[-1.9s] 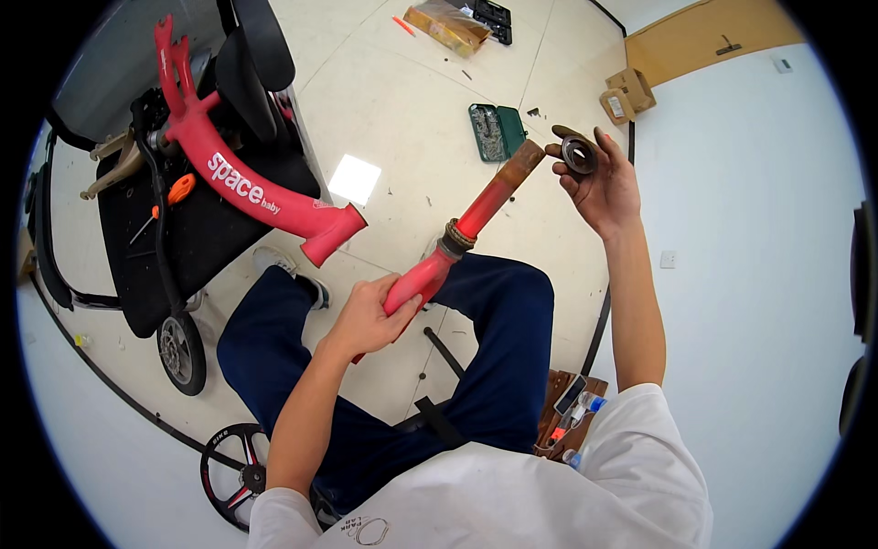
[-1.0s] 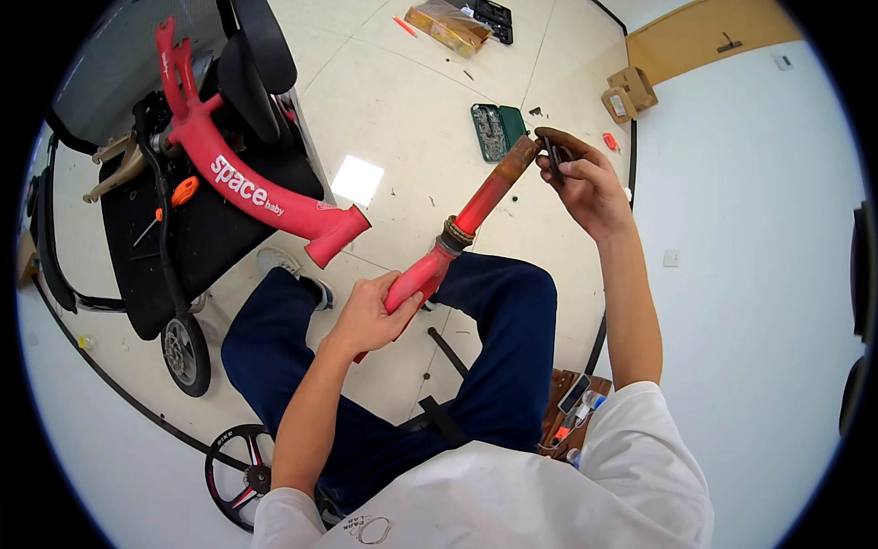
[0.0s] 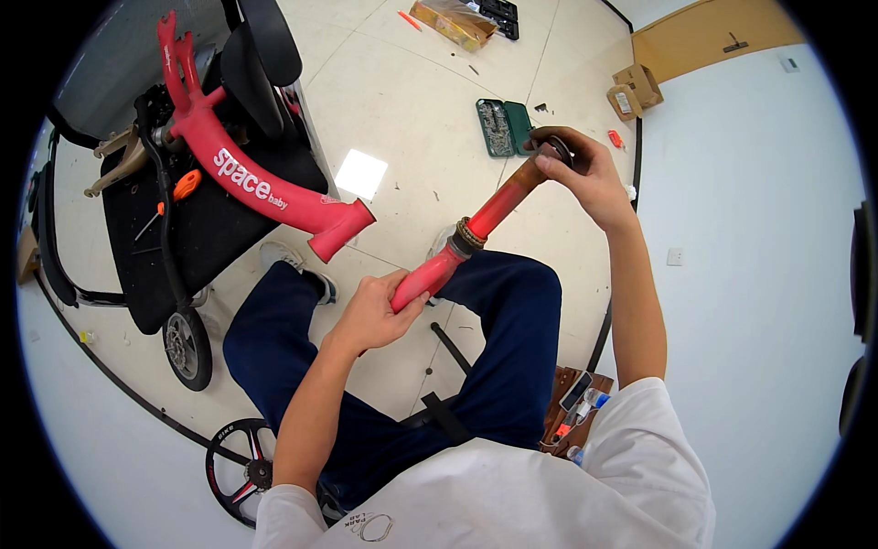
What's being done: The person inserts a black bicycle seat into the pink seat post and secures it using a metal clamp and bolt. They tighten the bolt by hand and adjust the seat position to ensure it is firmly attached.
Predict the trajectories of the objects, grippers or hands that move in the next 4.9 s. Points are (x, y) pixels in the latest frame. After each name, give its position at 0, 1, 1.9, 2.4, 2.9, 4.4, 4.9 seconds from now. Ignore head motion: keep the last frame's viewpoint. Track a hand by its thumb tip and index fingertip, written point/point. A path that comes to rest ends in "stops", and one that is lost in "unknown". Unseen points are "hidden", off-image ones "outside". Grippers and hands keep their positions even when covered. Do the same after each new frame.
pink bicycle fork: (458, 248) (474, 240) (476, 228) (472, 220) (471, 223) (470, 236) (462, 234)
dark metal headset ring: (558, 150) (632, 147) (580, 146) (538, 158) (498, 201) (495, 207) (481, 204)
left hand: (424, 297)/(417, 292) (436, 289)/(427, 282) (436, 283)/(425, 277) (434, 280)/(420, 276) (433, 282)/(421, 276) (436, 286)/(427, 277) (434, 289)/(427, 281)
right hand: (537, 159)/(533, 140) (593, 125)/(599, 126) (574, 165)/(571, 130) (613, 119)/(596, 73) (645, 83)/(635, 46) (473, 225)/(495, 196) (471, 228)/(476, 195)

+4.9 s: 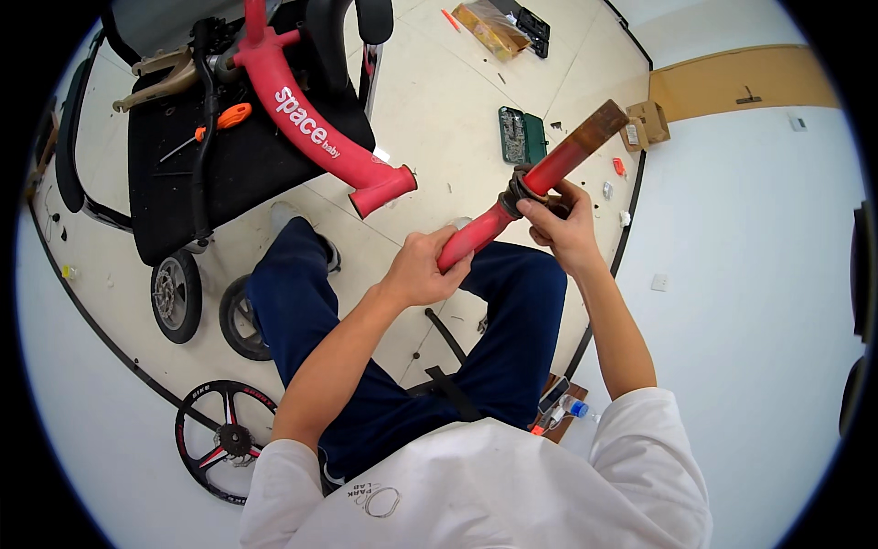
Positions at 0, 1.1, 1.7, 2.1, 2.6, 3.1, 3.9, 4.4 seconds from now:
pink bicycle fork: (505, 210) (522, 226) (519, 230) (526, 242) (528, 232) (518, 239) (539, 263) (495, 194)
dark metal headset ring: (527, 187) (545, 213) (540, 217) (541, 222) (544, 213) (539, 215) (565, 237) (519, 173)
left hand: (468, 257)/(462, 249) (474, 268)/(463, 262) (472, 269)/(465, 267) (474, 283)/(479, 273) (472, 278)/(483, 261) (474, 278)/(486, 264) (486, 305)/(472, 304) (458, 248)/(458, 234)
right hand: (518, 204)/(521, 180) (628, 130)/(612, 144) (629, 136)/(609, 145) (634, 125)/(611, 148) (650, 109)/(613, 118) (609, 119)/(585, 134) (671, 144)/(656, 164) (585, 79)/(578, 92)

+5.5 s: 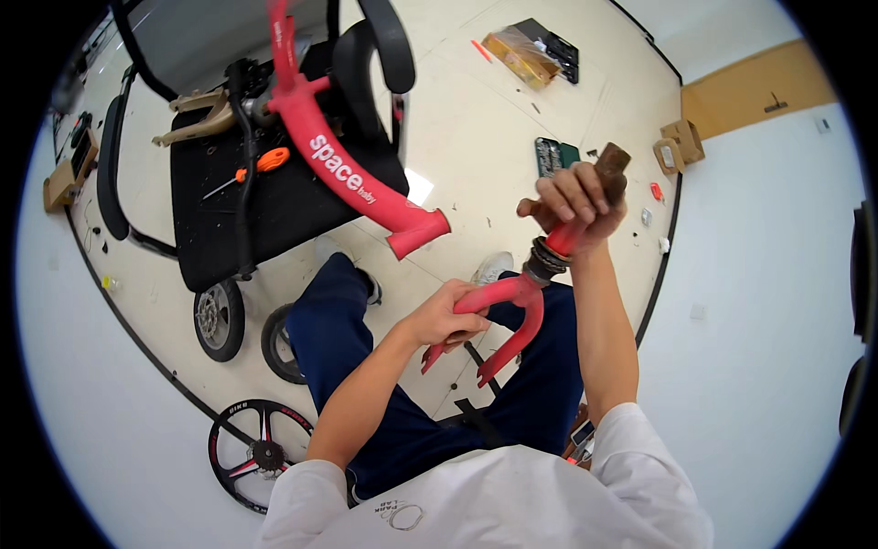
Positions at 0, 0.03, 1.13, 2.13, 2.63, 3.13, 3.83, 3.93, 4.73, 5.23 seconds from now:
pink bicycle fork: (534, 280) (536, 279) (525, 254) (543, 268) (543, 244) (516, 233) (542, 256) (556, 266) (520, 235) (502, 233)
dark metal headset ring: (550, 254) (553, 255) (538, 224) (553, 212) (560, 206) (532, 211) hidden hidden hidden hidden
left hand: (488, 322)/(480, 320) (489, 321)/(480, 319) (488, 299)/(481, 302) (513, 307)/(511, 309) (507, 287)/(504, 290) (485, 275)/(485, 265) (506, 296)/(508, 293) (511, 299)/(514, 296) (491, 289)/(499, 279) (482, 282)/(483, 271)
right hand: (619, 172)/(593, 198) (618, 170)/(590, 195) (561, 154)/(545, 170) (590, 203)/(581, 212) (580, 190)/(548, 188) (533, 188)/(519, 191) (579, 207)/(549, 201) (602, 219)/(549, 189) (562, 198)/(539, 168) (493, 190)/(497, 196)

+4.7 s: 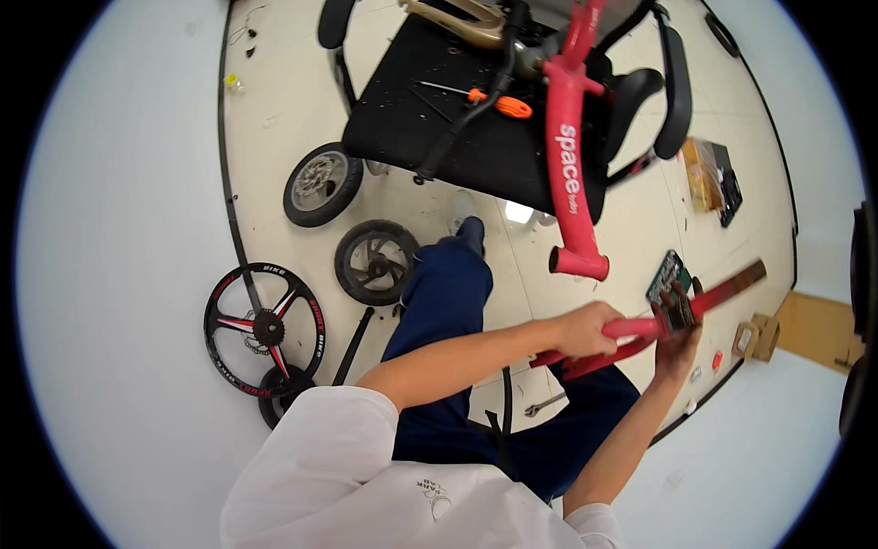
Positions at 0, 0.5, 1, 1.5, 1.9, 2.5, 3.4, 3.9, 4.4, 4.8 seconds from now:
pink bicycle fork: (653, 327) (642, 315) (646, 313) (645, 312) (631, 307) (617, 338) (620, 347) (620, 343) (613, 338) (647, 353)
dark metal headset ring: hidden hidden (671, 302) (667, 298) (650, 293) hidden hidden (640, 322) (635, 311) (647, 349)
pink bicycle frame with black saddle: (567, 158) (567, 158) (567, 158) (567, 158) (567, 158) (567, 158) (588, 113) (579, 56) (534, 150) (703, 54)
left hand: (610, 350)/(617, 347) (601, 339)/(604, 331) (598, 337)/(613, 326) (595, 339)/(605, 331) (589, 335)/(600, 322) (595, 308)/(596, 279) (632, 241)/(634, 219) (672, 157)/(673, 112) (661, 315)/(651, 240) unknown
right hand: (698, 324)/(691, 287) (664, 281)/(658, 286) (681, 293)/(662, 278) (683, 295)/(663, 266) (665, 283)/(647, 274) (636, 301)/(633, 302) (633, 313)/(631, 316) (629, 308)/(629, 313) (622, 300)/(623, 304) (637, 337)/(651, 328)

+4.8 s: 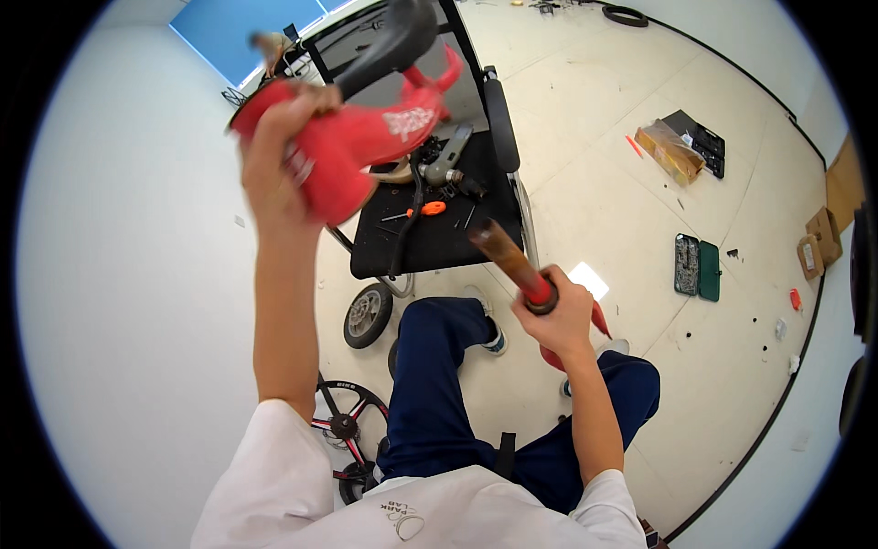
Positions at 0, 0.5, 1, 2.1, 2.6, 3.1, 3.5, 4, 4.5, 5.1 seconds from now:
pink bicycle fork: (546, 302) (593, 266) (633, 283) (612, 299) (558, 325) (550, 339) (545, 347) (535, 330) (529, 332) hidden
dark metal headset ring: (542, 299) (583, 241) (628, 238) hidden hidden hidden hidden hidden hidden hidden
pink bicycle frame with black saddle: (384, 130) (513, 91) (600, 131) (601, 222) (561, 253) (545, 258) (552, 287) (550, 289) (547, 287) (548, 278)
black stem clamp: (471, 188) (471, 188) (471, 188) (471, 188) (471, 188) (471, 188) (471, 188) (470, 184) (535, 248) (570, 297)
left hand: (294, 108)/(307, 99) (559, 29)/(547, 42) (667, 100)/(648, 117) (636, 222)/(621, 214) (586, 238)/(583, 243) (578, 276)/(574, 274) (575, 305)/(572, 295) (577, 304)/(571, 292) (574, 303)/(569, 294) (565, 306)/(564, 290)
right hand: (518, 292)/(532, 281) (558, 235)/(590, 229) (609, 218)/(648, 223) (594, 251)/(617, 247) (563, 289)/(582, 281) (566, 324)/(579, 316) (568, 339)/(574, 325) (472, 192)/(478, 174) (535, 238)/(539, 240) (572, 285)/(570, 296)

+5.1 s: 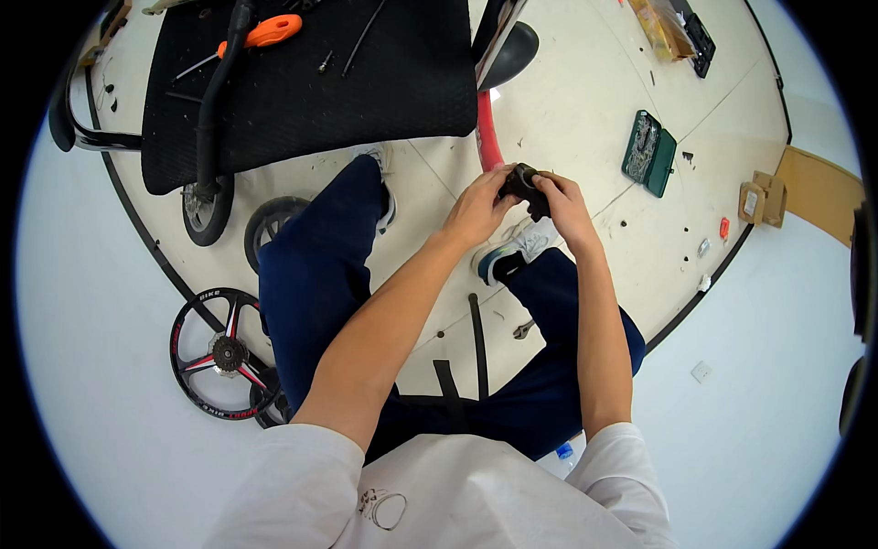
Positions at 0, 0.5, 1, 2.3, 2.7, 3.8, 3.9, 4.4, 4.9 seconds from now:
pink bicycle fork: hidden hidden (452, 229) (475, 214) (454, 239) (427, 261) (435, 270) (475, 256) (457, 271)
pink bicycle frame with black saddle: (488, 141) (489, 147) (492, 157) (510, 146) (516, 169) (521, 217) (518, 225) (551, 213) (541, 229)
black stem clamp: (528, 189) (526, 185) (527, 182) (592, 163) (620, 181) (602, 208) (599, 210) (622, 194) (612, 220)
left hand: (514, 196)/(513, 168) (512, 206)/(514, 170) (507, 227)/(473, 185) (497, 221)/(479, 220) (467, 245)/(440, 237) (449, 263)/(427, 251) (454, 268)/(434, 258) (490, 259)/(468, 249) (478, 273)/(464, 261)
right hand: (536, 174)/(524, 182) (515, 200)/(526, 180) (514, 197)/(526, 179) (580, 177)/(581, 169) (607, 182)/(597, 177) (583, 209)/(584, 201) (579, 209)/(581, 206) (594, 191)/(603, 214) (588, 234)/(590, 209)

